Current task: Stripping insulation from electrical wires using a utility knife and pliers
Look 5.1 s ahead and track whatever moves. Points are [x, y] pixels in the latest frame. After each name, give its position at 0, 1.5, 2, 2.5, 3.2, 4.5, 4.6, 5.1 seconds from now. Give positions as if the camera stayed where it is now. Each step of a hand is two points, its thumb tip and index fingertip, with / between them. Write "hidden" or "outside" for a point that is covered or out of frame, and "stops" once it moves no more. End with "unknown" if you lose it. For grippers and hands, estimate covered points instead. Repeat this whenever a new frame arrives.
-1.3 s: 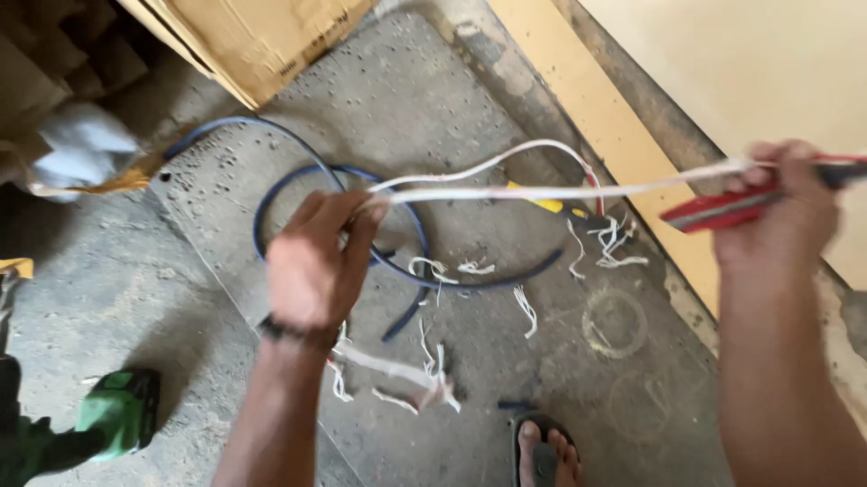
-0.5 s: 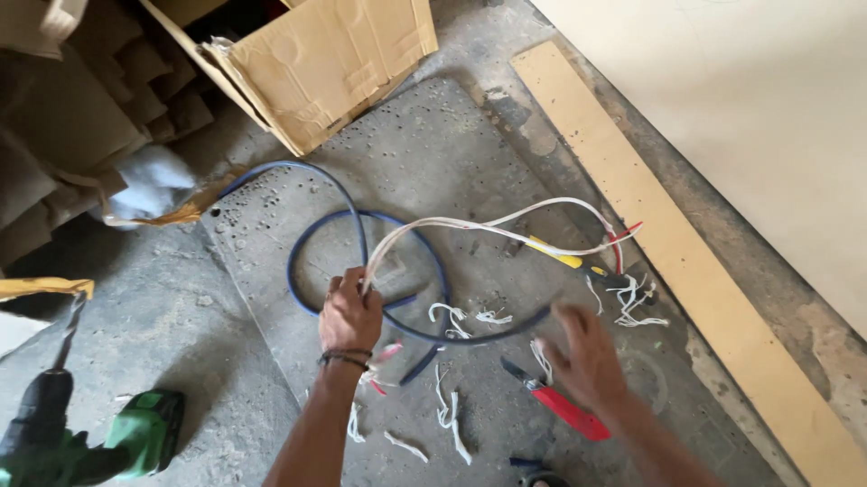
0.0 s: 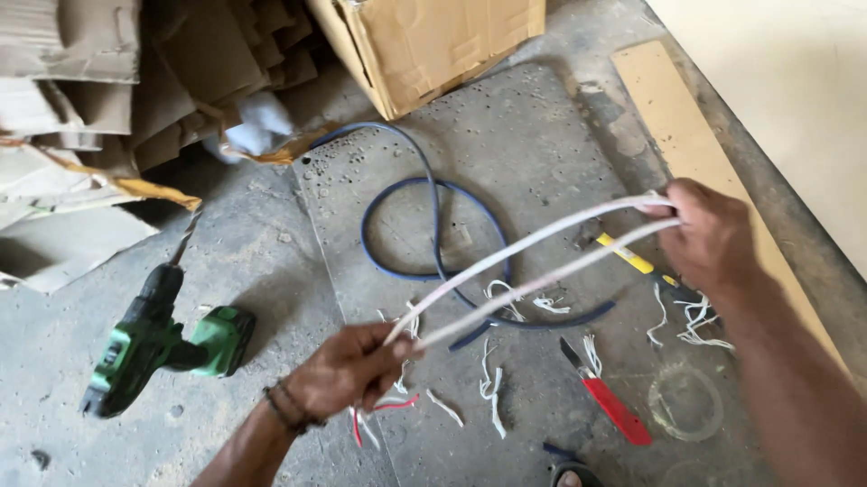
white two-core cable: [528, 241] [411, 387] [436, 322] [444, 386] [426, 409] [490, 371] [486, 365] [504, 331]
white two-core cable: [542, 281] [409, 396] [435, 328] [442, 392] [423, 413] [519, 442] [518, 438] [469, 401]
left hand: [405, 350]/[415, 363] [235, 416]/[244, 401] [248, 384]/[271, 389] [372, 412]/[377, 398] [561, 401]/[575, 390] [464, 302]/[472, 268] [459, 297]/[462, 275] [597, 407]/[593, 403]
right hand: [652, 195]/[670, 219] [612, 421]/[615, 392] [657, 369]/[662, 349] [529, 411]/[512, 392] [567, 450]/[571, 439] [640, 420]/[634, 392] [646, 420]/[640, 390] [574, 436]/[572, 413]

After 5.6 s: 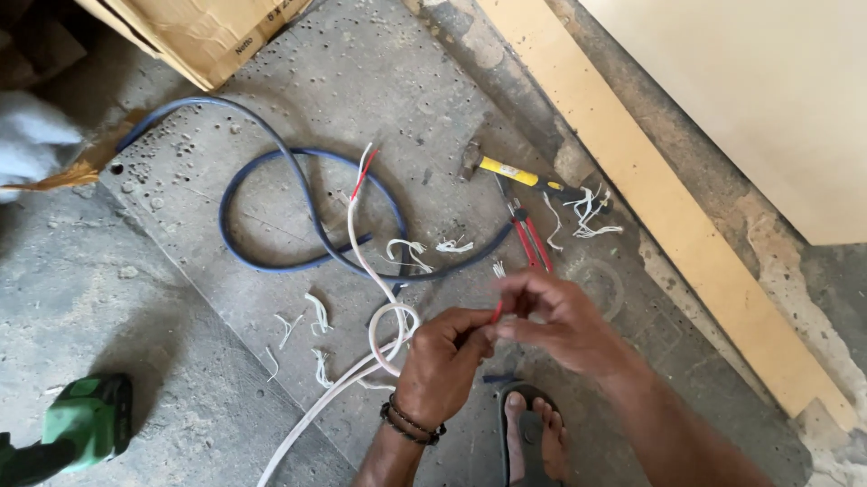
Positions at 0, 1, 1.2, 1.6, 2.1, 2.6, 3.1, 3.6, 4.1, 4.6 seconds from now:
red utility knife: [526, 235] [530, 240] [536, 261] [517, 327] [502, 342] [503, 346] [501, 346] [501, 346] [497, 349] [495, 351]
white two-core cable: [378, 349] [353, 371] [345, 379] [332, 394] [329, 394] [334, 393] stops
left hand: [491, 330]/[496, 322] [468, 324]/[467, 314] [452, 317]/[451, 309] [451, 323]/[449, 313] [456, 330]/[453, 320] [464, 338]/[459, 326] [463, 338]/[460, 331] [469, 339]/[462, 325] [465, 339]/[457, 334] [464, 338]/[454, 335]
right hand: [504, 329]/[501, 305] [536, 268]/[541, 254] [541, 304]/[528, 277] [520, 354]/[506, 314] [494, 356]/[481, 313] [493, 357]/[478, 313] [495, 360]/[479, 315] [497, 363]/[482, 316] [493, 365]/[478, 315] [488, 366]/[474, 319]

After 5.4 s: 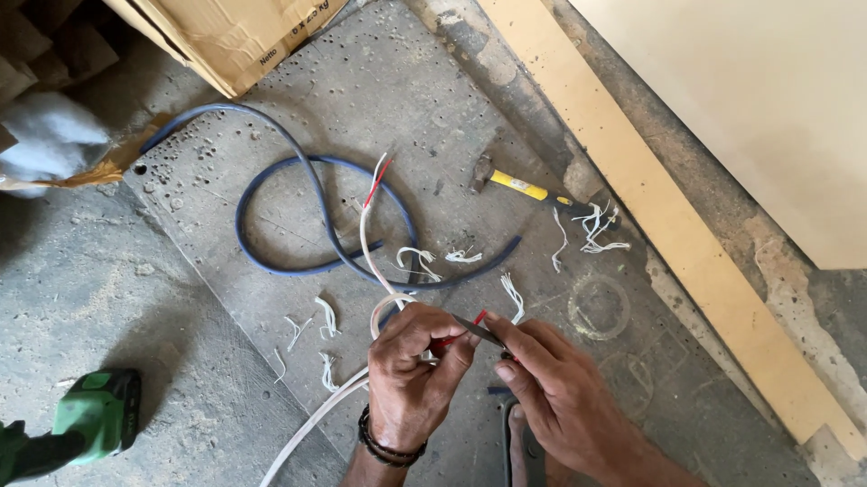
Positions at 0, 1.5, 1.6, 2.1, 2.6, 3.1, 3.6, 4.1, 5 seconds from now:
red utility knife: [504, 350] [507, 363] [507, 362] [502, 365] [512, 371] [509, 371] [516, 368] [570, 317] [567, 309]
white two-core cable: [355, 384] [366, 380] [365, 382] [368, 381] [375, 378] [379, 377] [381, 373] [381, 368] [371, 371]
left hand: [477, 341]/[467, 337] [478, 350]/[478, 351] [478, 351]/[477, 348] [481, 363]/[485, 356] [478, 359]/[488, 364] [491, 364]/[492, 377] [467, 354]/[485, 381] [502, 345]/[505, 351] [512, 388]/[500, 379]
right hand: [498, 367]/[480, 319] [504, 379]/[484, 334] [503, 376]/[483, 331] [498, 379]/[478, 335] [508, 386]/[486, 341] [509, 387]/[482, 344] [512, 381]/[487, 340] [557, 324]/[554, 298] [529, 372]/[526, 377]

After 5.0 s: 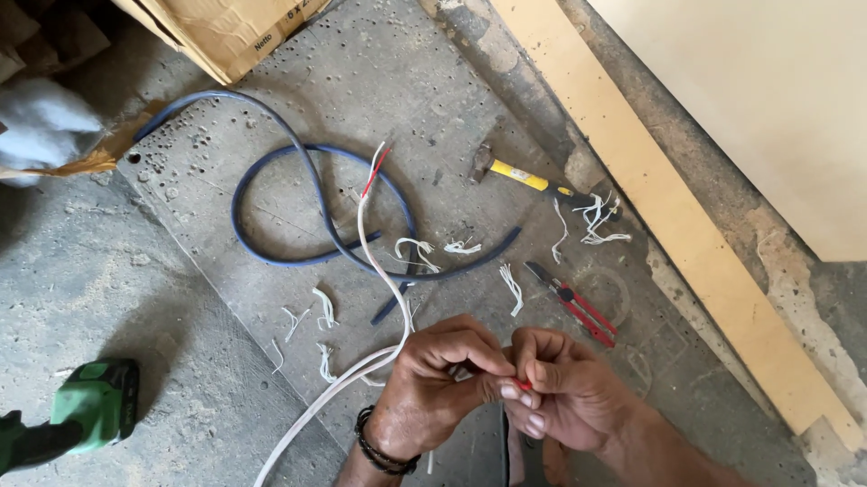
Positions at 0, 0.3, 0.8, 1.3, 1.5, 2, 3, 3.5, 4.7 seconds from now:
red utility knife: [574, 304] [574, 304] [568, 299] [562, 355] [525, 361] [524, 363] [514, 301] hidden [503, 365]
white two-core cable: [373, 365] [376, 364] [368, 363] [348, 375] [343, 376] [343, 376] [287, 412] [316, 390] [352, 394]
left hand: [516, 383]/[504, 375] [511, 372]/[504, 362] [499, 342]/[490, 342] [479, 322]/[468, 322] [477, 323]/[468, 324] [474, 327]/[466, 327] [440, 313]/[438, 310] [469, 304]/[468, 301] [460, 343]/[463, 347]
right hand: [534, 367]/[530, 373] [530, 358]/[527, 364] [571, 323]/[577, 295] [551, 371]/[564, 318] [538, 375]/[527, 330] [540, 380]/[524, 328] [528, 307]/[500, 266] unknown

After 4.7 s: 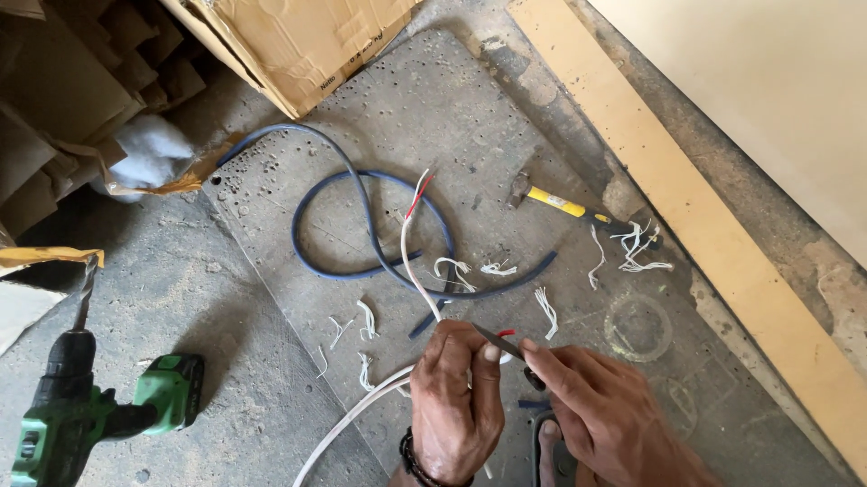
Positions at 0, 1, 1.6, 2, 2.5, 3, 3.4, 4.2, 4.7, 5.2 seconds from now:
red utility knife: [531, 368] [553, 364] [589, 313] stops
white two-core cable: [393, 384] [404, 379] [410, 373] [410, 374] [414, 372] [413, 369] [422, 363] [437, 362] stops
left hand: [493, 348]/[495, 352] [492, 343]/[510, 365] [537, 361]/[544, 361] [550, 383]/[540, 381] [548, 404]/[535, 399] [548, 394]/[538, 391] [554, 398]/[555, 393] [563, 386]/[555, 374] [551, 375]/[551, 368] [559, 389]/[559, 391]
right hand: [545, 395]/[525, 345] [569, 387]/[553, 346] [578, 371]/[563, 345] [572, 369]/[566, 382] [566, 395]/[565, 399] [566, 402]/[556, 384] [575, 400]/[571, 401] [572, 377]/[586, 384] [573, 372]/[564, 362] [581, 381]/[579, 383]

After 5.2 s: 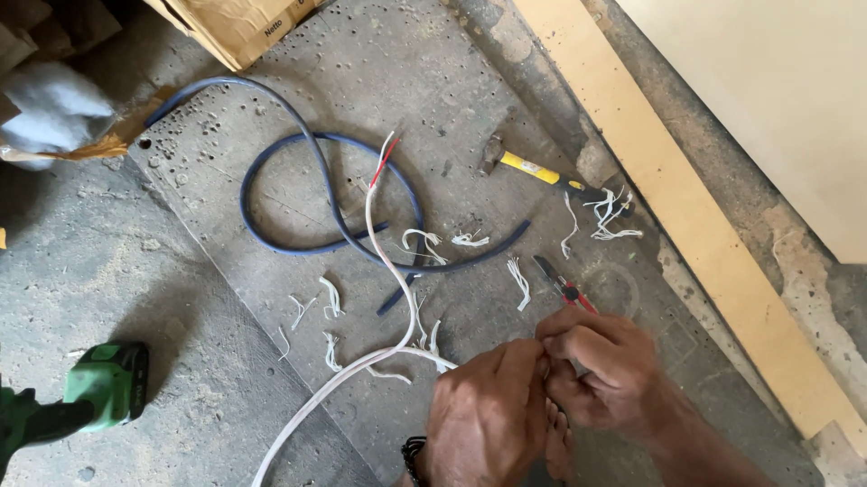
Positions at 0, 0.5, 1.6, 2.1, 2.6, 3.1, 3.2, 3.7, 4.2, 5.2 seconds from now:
left hand: [536, 371]/[537, 374] [524, 386]/[530, 375] [539, 384]/[538, 380] [530, 386]/[533, 386] [533, 383]/[542, 388] [532, 384]/[543, 356] [523, 372]/[536, 369] [535, 389]/[546, 365] [525, 389]/[535, 379] [519, 388]/[528, 378]
right hand: [557, 360]/[556, 363] [551, 366]/[564, 371] [548, 372]/[557, 368] [546, 378]/[555, 381] [564, 374]/[559, 369] [571, 359]/[563, 376] [559, 374]/[549, 370] [569, 373]/[572, 393] [555, 394]/[562, 380] [566, 388]/[573, 379]

